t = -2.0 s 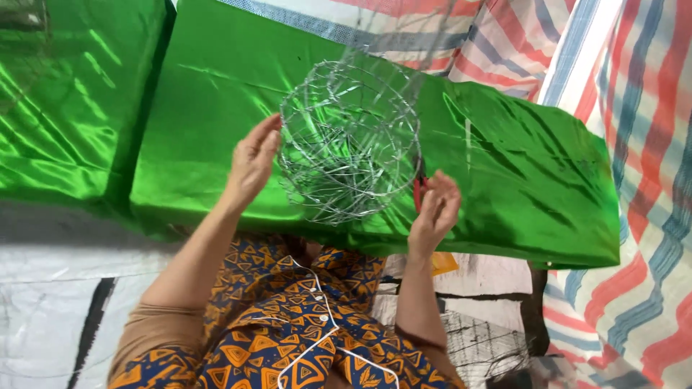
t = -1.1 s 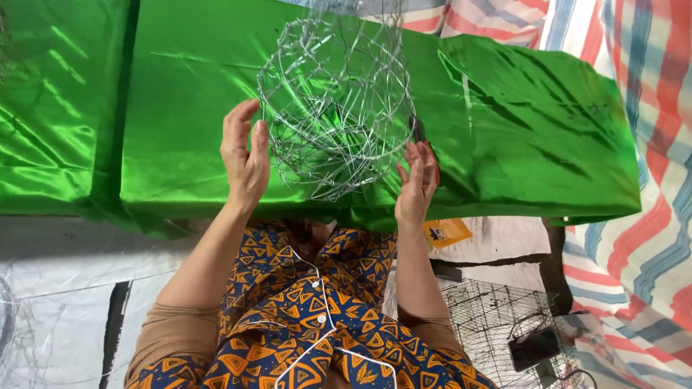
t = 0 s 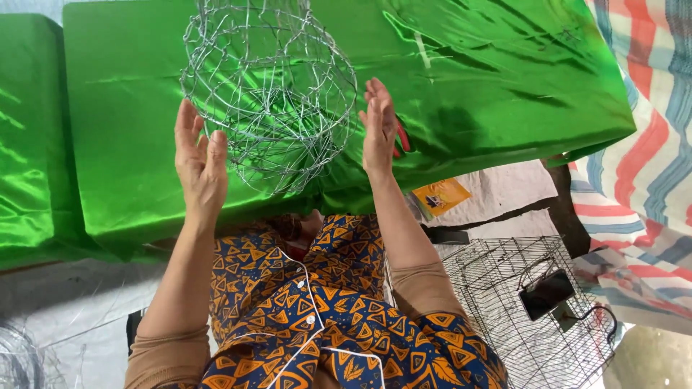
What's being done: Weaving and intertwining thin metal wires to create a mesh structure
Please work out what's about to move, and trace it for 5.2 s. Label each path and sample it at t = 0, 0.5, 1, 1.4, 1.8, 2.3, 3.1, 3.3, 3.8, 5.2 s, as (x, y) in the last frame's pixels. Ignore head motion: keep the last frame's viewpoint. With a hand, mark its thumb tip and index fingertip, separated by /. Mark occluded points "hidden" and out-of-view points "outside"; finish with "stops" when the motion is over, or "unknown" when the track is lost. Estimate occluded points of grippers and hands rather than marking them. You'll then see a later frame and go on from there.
silver wire mesh basket: (270, 92) (265, 92) (237, 95) (222, 108) (233, 105) (232, 113) (213, 115) (213, 116) (217, 109) (262, 123)
left hand: (221, 130)/(185, 99) (219, 130)/(183, 97) (164, 124)/(135, 84) (137, 127)/(119, 81) (151, 105)/(133, 61) (142, 113)/(135, 67) (121, 119)/(119, 71) (124, 116)/(122, 70) (130, 110)/(119, 68) (309, 179)/(264, 141)
right hand: (373, 99)/(375, 79) (347, 110)/(349, 86) (312, 165)/(317, 135) (284, 202)/(287, 171) (300, 185)/(310, 151) (325, 146)/(341, 110) (299, 158)/(301, 129) (300, 160)/(308, 125) (307, 159)/(320, 128) (301, 126)/(313, 107)

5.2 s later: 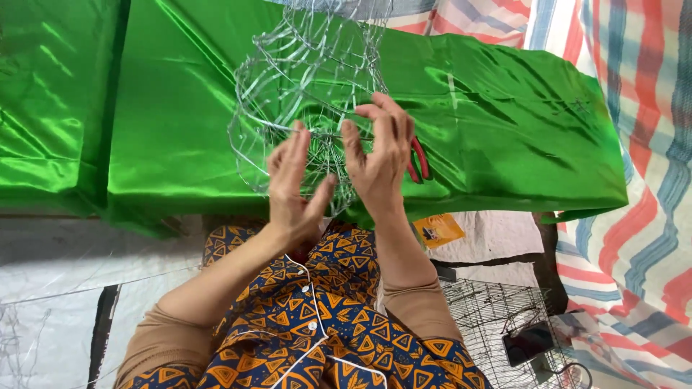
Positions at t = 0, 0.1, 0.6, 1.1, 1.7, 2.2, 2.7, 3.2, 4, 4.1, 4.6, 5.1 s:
silver wire mesh basket: (308, 113) (313, 113) (324, 118) (321, 121) (362, 108) (409, 106) (452, 110) (500, 168) (534, 236) (546, 240) (553, 257) (542, 205)
left hand: (336, 175)/(306, 130) (348, 183)/(323, 139) (341, 204)/(349, 189) (246, 146)/(244, 130) (261, 140)/(249, 101) (206, 158)/(177, 129) (194, 81)/(169, 51) (197, 32)/(177, 5) (314, 51)/(304, 28) (335, 54)/(334, 25) (364, 67)/(363, 40) (207, 71)/(192, 35)
right hand: (345, 124)/(357, 110) (360, 116)/(368, 113) (382, 128)/(389, 124) (382, 139)/(387, 138) (455, 118)/(463, 115) (509, 118)/(510, 114) (552, 153)/(554, 148) (595, 243)/(617, 210) (601, 319)/(602, 310) (609, 324)/(612, 314) (610, 323)/(612, 324) (604, 273)/(606, 267)

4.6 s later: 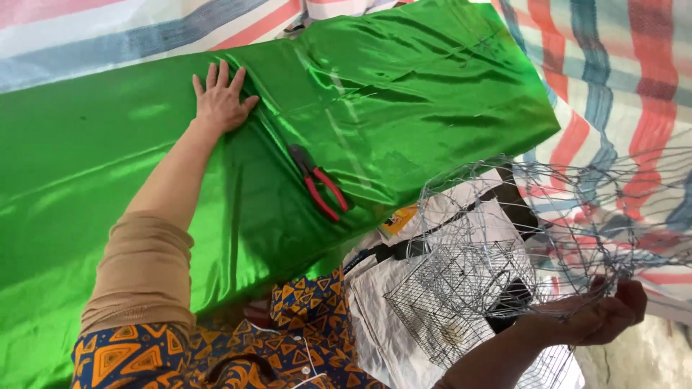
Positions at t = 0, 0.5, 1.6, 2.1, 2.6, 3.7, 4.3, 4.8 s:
silver wire mesh basket: (524, 249) (494, 197) (182, 244) (181, 251) (197, 228) (195, 227) (200, 224) (193, 226)
left hand: (255, 98)/(239, 67) (65, 206)/(18, 175) (109, 321)/(66, 300) (134, 314)/(92, 287) (172, 305)/(118, 274) (113, 304)/(77, 276) (145, 278)/(118, 240) (235, 259)/(233, 250)
right hand: (600, 306)/(602, 306) (577, 249)/(577, 244) (284, 194)/(279, 186) (275, 211)/(277, 198) (292, 171)/(289, 157) (280, 241)/(304, 198) (301, 206)/(298, 176) (321, 202)/(318, 184)

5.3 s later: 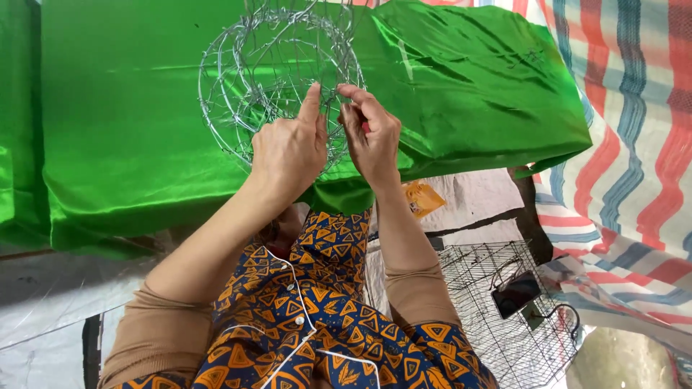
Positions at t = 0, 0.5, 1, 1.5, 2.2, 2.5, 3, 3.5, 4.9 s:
left hand: (317, 116)/(313, 87) (319, 104)/(306, 117) (297, 108)/(300, 95) (308, 98)/(303, 85) (308, 99)/(311, 86) (324, 109)/(316, 91) (307, 114)/(307, 104) (313, 107)/(302, 112) (303, 100)/(306, 86)
right hand: (343, 105)/(339, 95) (333, 100)/(341, 95) (330, 103)/(336, 88) (331, 106)/(333, 86) (322, 95)/(332, 87) (332, 112)/(334, 91) (332, 92)/(336, 55) (333, 104)/(326, 88) (328, 102)/(323, 68)

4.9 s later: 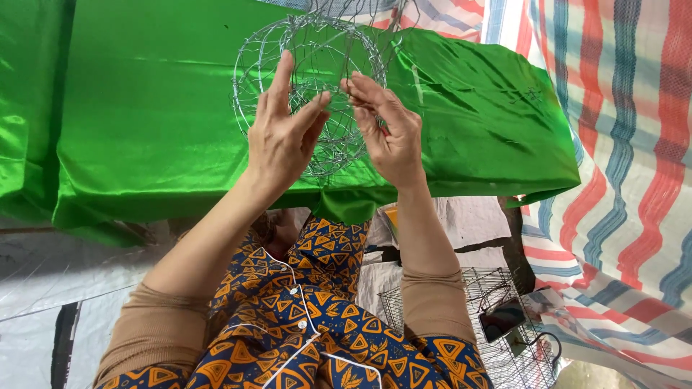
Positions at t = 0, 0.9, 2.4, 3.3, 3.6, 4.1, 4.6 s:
silver wire mesh basket: (310, 94) (319, 91) (307, 82) (309, 86) (291, 89) (232, 81) (205, 81)
left hand: (325, 105)/(330, 92) (269, 110)/(270, 77) (240, 92)/(234, 62) (230, 97)/(221, 70) (241, 117)/(204, 70) (156, 104)/(128, 57) (122, 102)/(92, 53)
right hand: (353, 109)/(355, 77) (392, 112)/(392, 89) (361, 131)/(383, 106) (358, 146)/(376, 127) (345, 150)/(362, 125) (299, 161)/(315, 129) (291, 154)/(307, 127)

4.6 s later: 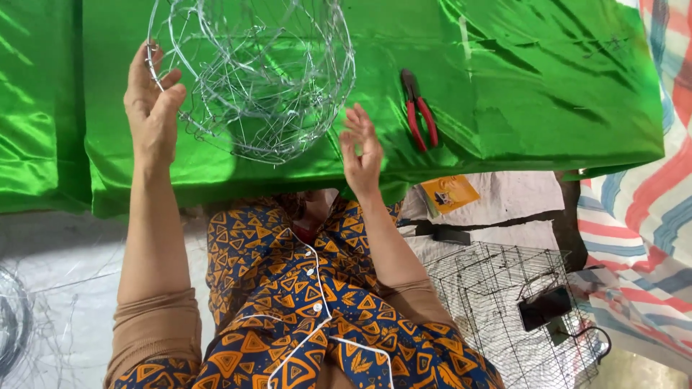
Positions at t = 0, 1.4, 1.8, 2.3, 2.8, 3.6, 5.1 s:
silver wire mesh basket: (254, 63) (252, 88) (252, 88) (252, 88) (252, 88) (252, 88) (256, 103)
left hand: (179, 90)/(151, 42) (149, 169)/(127, 148) (149, 185)/(125, 164) (148, 192)/(124, 170) (147, 176)/(123, 154) (149, 172)/(133, 151) (223, 168)/(167, 135)
right hand: (340, 135)/(356, 106) (441, 102)/(455, 84) (444, 108)/(453, 90) (443, 112)/(451, 95) (434, 106)/(440, 91) (438, 110)/(444, 95) (347, 90)/(342, 58)

